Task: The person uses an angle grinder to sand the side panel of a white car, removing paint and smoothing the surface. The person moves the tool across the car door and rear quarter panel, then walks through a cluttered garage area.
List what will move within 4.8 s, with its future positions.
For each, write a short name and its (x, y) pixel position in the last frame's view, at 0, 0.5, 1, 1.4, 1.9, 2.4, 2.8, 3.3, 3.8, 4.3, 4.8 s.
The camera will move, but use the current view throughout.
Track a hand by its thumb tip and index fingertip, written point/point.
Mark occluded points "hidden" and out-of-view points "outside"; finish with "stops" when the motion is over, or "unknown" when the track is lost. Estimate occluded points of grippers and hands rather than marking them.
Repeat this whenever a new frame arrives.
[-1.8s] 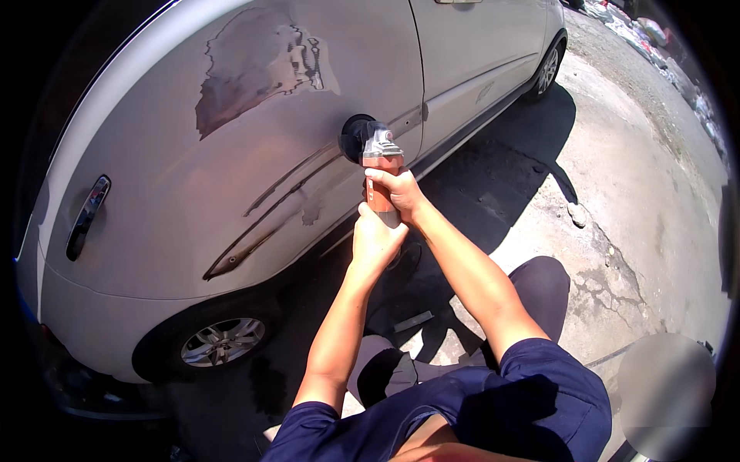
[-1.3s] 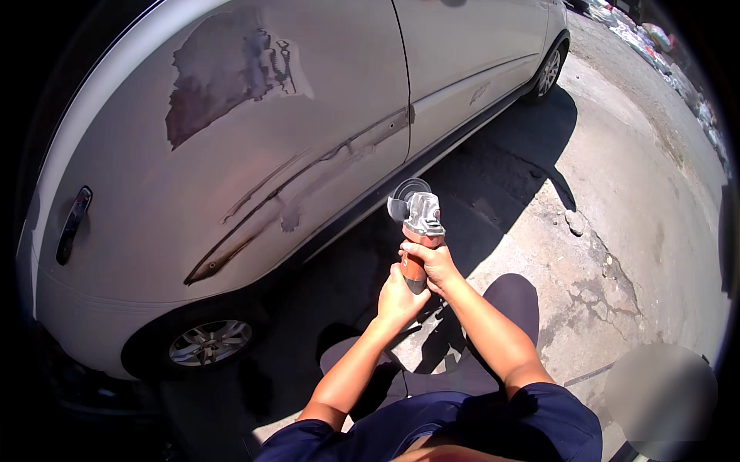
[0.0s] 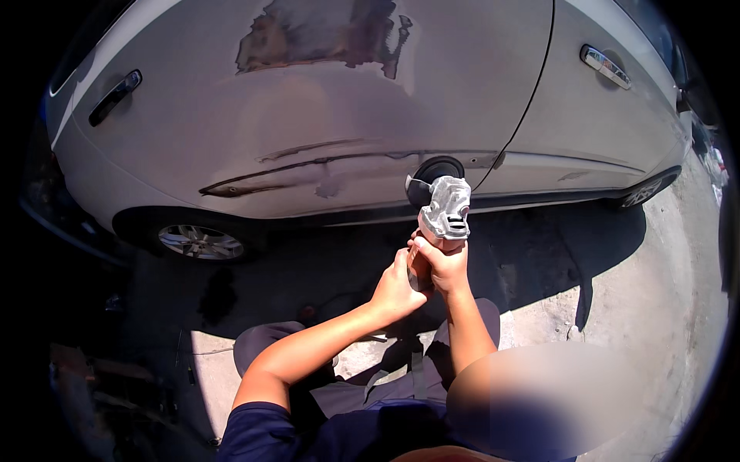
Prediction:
orange angle grinder with silver head: (438, 229) (397, 130) (395, 124) (404, 107) (407, 86) (422, 110) (425, 102) (402, 77) (399, 158) (389, 138) (389, 140)
left hand: (432, 288)/(414, 252) (435, 201)/(407, 164) (442, 198)/(410, 156) (453, 189)/(415, 147) (460, 178)/(421, 137) (468, 191)/(434, 150) (468, 186)/(430, 142) (455, 167)/(418, 127) (443, 229)/(424, 198) (425, 214)/(396, 180) (424, 216)/(396, 186)
right hand: (414, 241)/(421, 222) (370, 147)/(393, 135) (375, 141)/(397, 128) (379, 128)/(399, 119) (377, 108)/(400, 101) (394, 123)/(413, 111) (391, 113)/(411, 103) (371, 96)/(396, 90) (375, 172)/(393, 162) (359, 155)/(378, 148) (358, 154)/(376, 144)

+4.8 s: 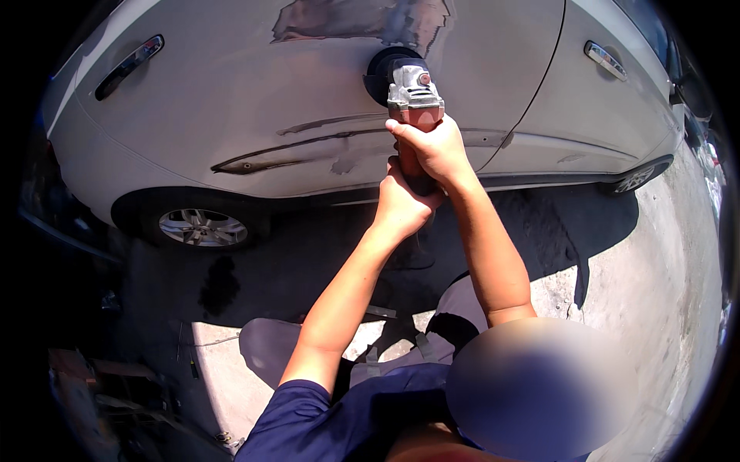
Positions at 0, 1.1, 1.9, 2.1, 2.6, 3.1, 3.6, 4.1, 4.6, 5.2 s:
orange angle grinder with silver head: (414, 115) (418, 197) (448, 270) (440, 266) (428, 256) (433, 260) (434, 262) (433, 263) (420, 257) (430, 260)
left hand: (446, 188)/(416, 160) (429, 260)/(399, 228) (423, 310)/(423, 276) (418, 306)/(416, 274) (410, 297)/(405, 274) (413, 297)/(416, 275) (414, 297)/(414, 276) (412, 301)/(411, 278) (359, 134)/(340, 94) (408, 311)/(408, 269)
right hand: (391, 125)/(402, 118) (394, 208)/(404, 189) (426, 276)/(439, 259) (421, 272)/(433, 255) (409, 261)/(417, 253) (416, 260)/(425, 256) (421, 259)/(429, 256) (420, 261)/(430, 254) (408, 254)/(415, 246) (426, 251)/(429, 250)

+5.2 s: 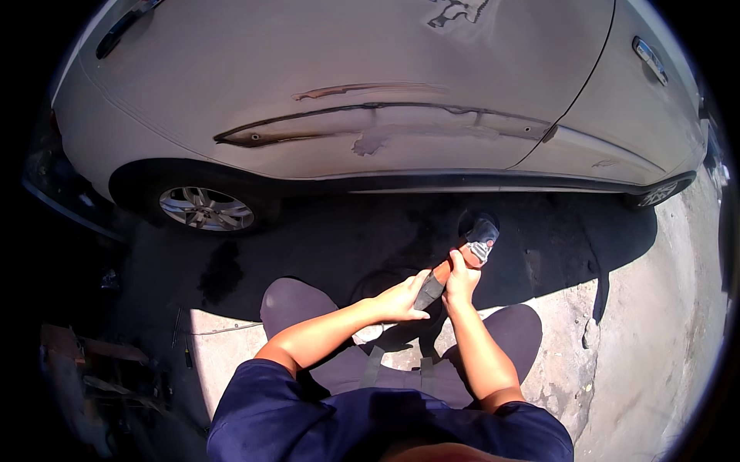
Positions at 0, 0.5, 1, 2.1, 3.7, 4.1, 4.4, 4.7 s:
left hand: (428, 315)/(432, 268) (412, 312)/(436, 277) (432, 281)/(433, 263) (273, 276)/(274, 252) outside (114, 413)/(115, 411) (70, 339)/(69, 337) (69, 306)/(69, 309)
right hand: (453, 249)/(457, 248) (456, 255)/(454, 256) (447, 262)/(459, 256) (440, 305)/(437, 281) (108, 220)/(115, 211) (86, 215)/(92, 209) (78, 185)/(84, 186) (93, 171)/(98, 172)

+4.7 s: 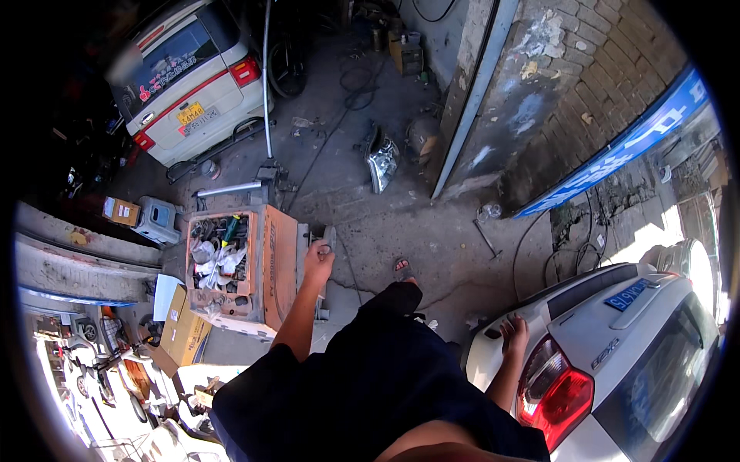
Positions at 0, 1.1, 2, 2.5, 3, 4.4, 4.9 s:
left hand: (331, 256)/(324, 244) (229, 190)/(224, 198) (180, 227)/(183, 235) (173, 237)/(179, 241) (110, 228)/(109, 232) (112, 168)/(111, 169) (127, 135)/(127, 135)
right hand: (518, 317)/(515, 312) (256, 98)/(258, 96) (191, 146)/(195, 144) (137, 160)/(139, 161) (136, 155)/(139, 156) (160, 114)/(161, 115) (166, 94)/(167, 96)

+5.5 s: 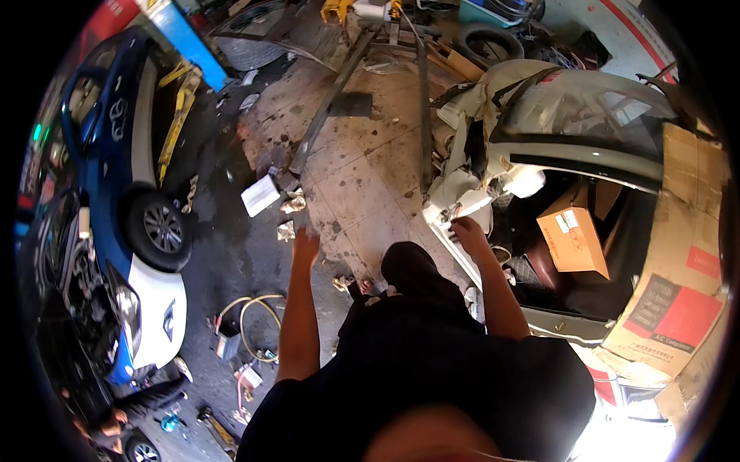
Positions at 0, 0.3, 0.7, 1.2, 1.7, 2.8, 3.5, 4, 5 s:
left hand: (307, 240)/(299, 234) (348, 80)/(346, 68) (379, 14)/(378, 15) (327, 55)/(324, 56) (363, 27)/(362, 28) outside outside outside outside
right hand: (444, 223)/(443, 218) (442, 117)/(440, 114) (517, 66)/(518, 69) (538, 128)/(533, 132) (532, 127)/(524, 126) (504, 31)/(504, 35) (495, 17)/(497, 21) outside outside

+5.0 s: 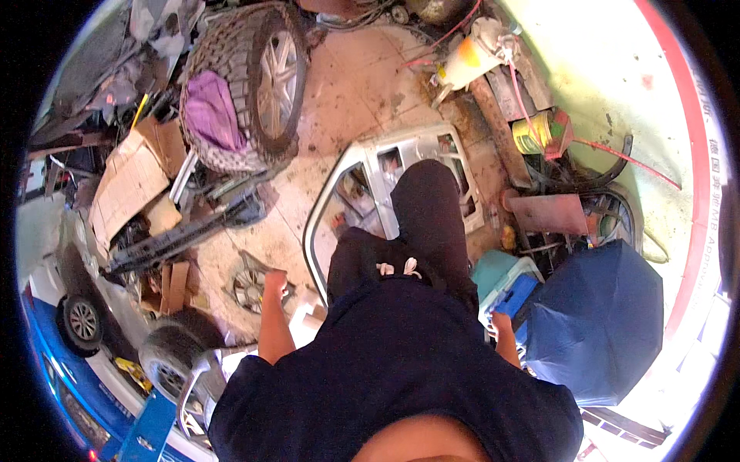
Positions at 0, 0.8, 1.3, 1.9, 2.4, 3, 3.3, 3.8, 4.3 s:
left hand: (282, 273)/(285, 273) (257, 199)/(257, 205) (302, 137)/(300, 141) (335, 105)/(333, 109) (401, 50)/(404, 54) (380, 13)/(385, 17) (395, 14)/(400, 19) (422, 23)/(428, 29) (465, 54)/(468, 59)
right hand: (489, 312)/(488, 314) (455, 43)/(452, 45) outside outside outside outside stops

